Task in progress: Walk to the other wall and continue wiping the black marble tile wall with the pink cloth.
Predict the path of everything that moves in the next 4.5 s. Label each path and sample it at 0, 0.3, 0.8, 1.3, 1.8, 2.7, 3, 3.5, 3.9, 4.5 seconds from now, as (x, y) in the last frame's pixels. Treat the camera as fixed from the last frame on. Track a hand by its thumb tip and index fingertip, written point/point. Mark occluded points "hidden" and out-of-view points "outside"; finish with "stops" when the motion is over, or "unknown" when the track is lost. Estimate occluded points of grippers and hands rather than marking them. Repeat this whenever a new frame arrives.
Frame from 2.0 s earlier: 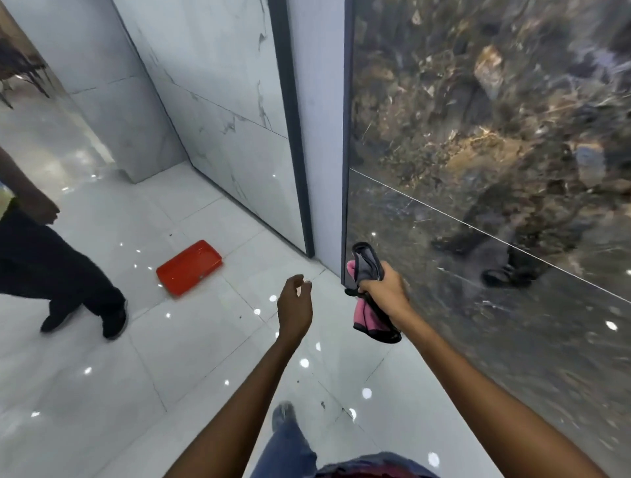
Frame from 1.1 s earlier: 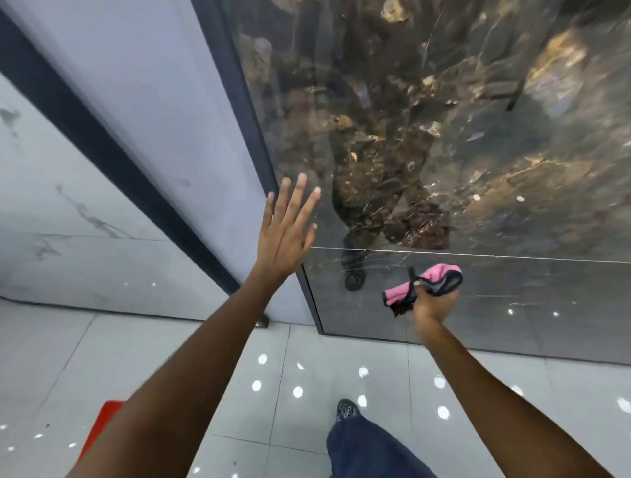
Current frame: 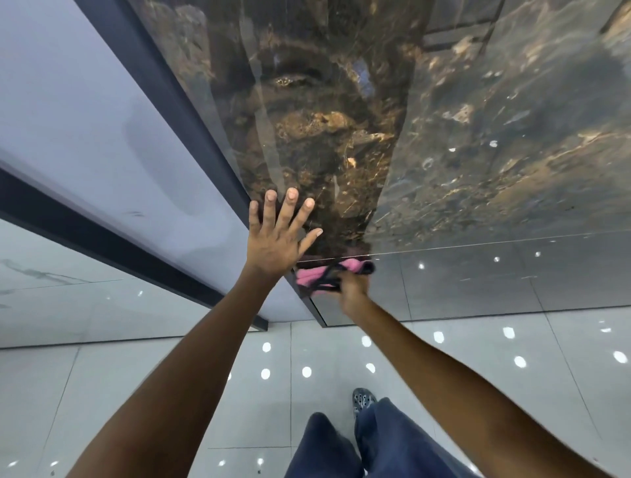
pink cloth with black edging: (332, 275) (413, 266) (466, 264) (489, 257) (499, 248) (528, 255) (570, 253) (509, 248) (564, 249) outside
left hand: (320, 225)/(303, 195) (320, 225)/(304, 194) (325, 227)/(315, 190) (385, 211)/(375, 169) (384, 211)/(375, 167) (529, 188)/(530, 141) (527, 189)/(528, 141) (523, 189)/(521, 141) (518, 190)/(518, 144) outside
right hand: (333, 277)/(339, 267) (386, 262)/(393, 254) (470, 261)/(467, 258) (509, 245)/(510, 243) (507, 242)/(512, 236) (514, 246)/(513, 242) (582, 245)/(576, 241) (527, 245)/(533, 235) (550, 243)/(546, 240) outside

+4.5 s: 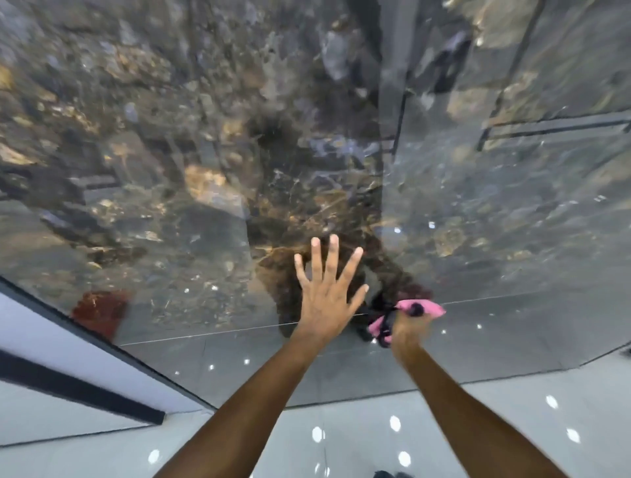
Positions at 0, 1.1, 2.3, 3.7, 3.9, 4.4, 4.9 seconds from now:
pink cloth with black edging: (402, 319) (528, 306) (482, 311) (629, 298) outside outside outside
left hand: (369, 283)/(357, 242) (413, 269)/(383, 237) (459, 267)/(448, 227) (601, 241)/(598, 211) outside outside outside
right hand: (393, 311)/(393, 309) (527, 303)/(516, 306) (486, 304)/(481, 301) outside outside outside outside

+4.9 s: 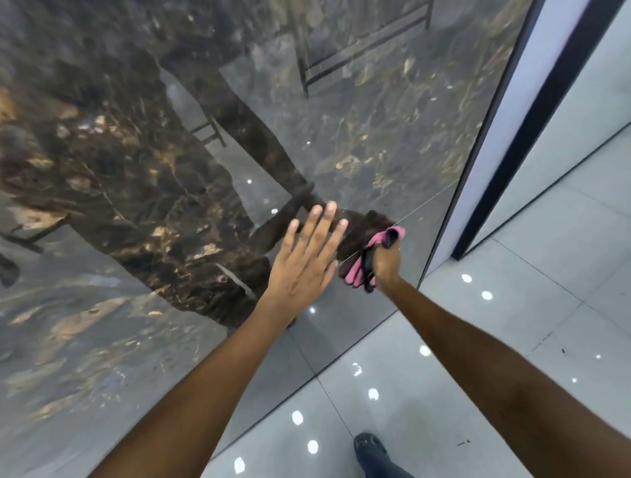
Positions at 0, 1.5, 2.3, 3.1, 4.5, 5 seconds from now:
pink cloth with black edging: (373, 257) (383, 246) (328, 326) outside outside outside
left hand: (332, 253)/(338, 213) (362, 232)/(370, 190) (243, 360)/(241, 348) outside outside outside
right hand: (382, 250)/(381, 240) (380, 240)/(388, 230) (311, 320)/(310, 308) outside outside outside

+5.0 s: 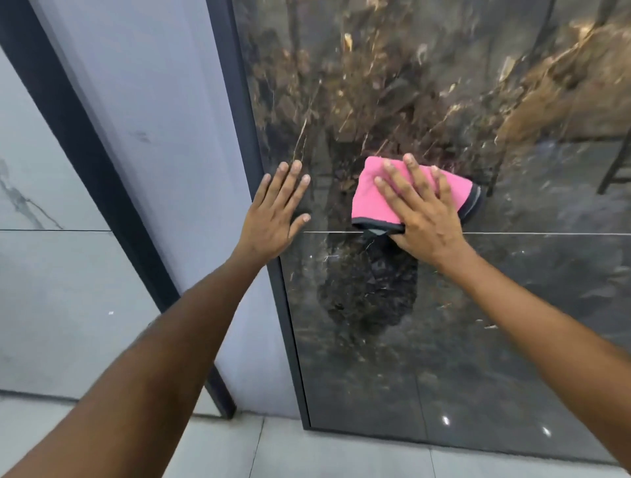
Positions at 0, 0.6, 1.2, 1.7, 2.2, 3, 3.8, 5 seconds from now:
pink cloth with black edging: (412, 197) (392, 229) (358, 307) (370, 333) (355, 333) (393, 333) (381, 332) (344, 413)
left hand: (308, 209)/(303, 172) (306, 207)/(301, 172) (306, 233)/(298, 201) (301, 253)/(294, 227) (298, 261)/(294, 235) (320, 303)/(307, 279) (316, 309)/(305, 287) (319, 357)/(313, 344)
right hand: (388, 221)/(382, 172) (380, 259)/(372, 213) (369, 325)/(331, 306) (387, 338)/(348, 319) (372, 343)/(335, 329) (386, 352)/(369, 322) (382, 344)/(361, 318) (361, 436)/(345, 430)

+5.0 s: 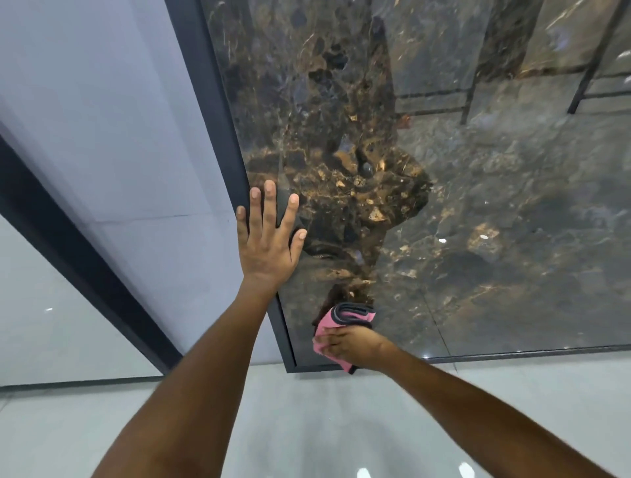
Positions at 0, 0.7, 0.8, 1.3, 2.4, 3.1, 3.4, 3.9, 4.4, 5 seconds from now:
pink cloth with black edging: (343, 335) outside outside outside (418, 179) (492, 157) (396, 251) (448, 245) (503, 127) outside
left hand: (300, 225)/(286, 191) outside outside outside (350, 6)/outside (344, 128)/(322, 70) (338, 126)/(322, 69) (343, 129)/(319, 73) (343, 131)/(321, 70) outside
right hand: (371, 360)/(347, 357) outside outside outside (441, 201)/(378, 185) (486, 174)/(463, 107) (412, 265)/(363, 256) (455, 270)/(412, 242) (516, 157)/(443, 116) outside

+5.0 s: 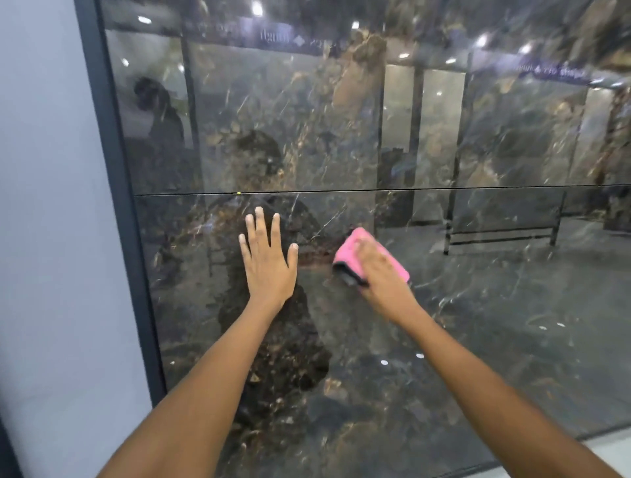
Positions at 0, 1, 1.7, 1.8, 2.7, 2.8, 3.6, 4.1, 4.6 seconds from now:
pink cloth with black edging: (370, 261) (357, 308) (343, 317) (379, 264) (333, 403) (334, 375) (278, 475) (311, 434) (305, 421)
left hand: (291, 243)/(269, 214) (286, 251)/(270, 222) (252, 302)/(235, 273) (236, 326)/(220, 299) (229, 364)/(220, 340) (224, 389)/(219, 365) (224, 398)/(216, 375) (225, 397)/(217, 376) (230, 390)/(221, 368)
right hand: (362, 282)/(353, 245) (353, 336)/(337, 291) (351, 322)/(339, 283) (364, 281)/(372, 242) (337, 417)/(320, 379) (329, 394)/(313, 358) outside (316, 451)/(279, 436) (307, 437)/(275, 426)

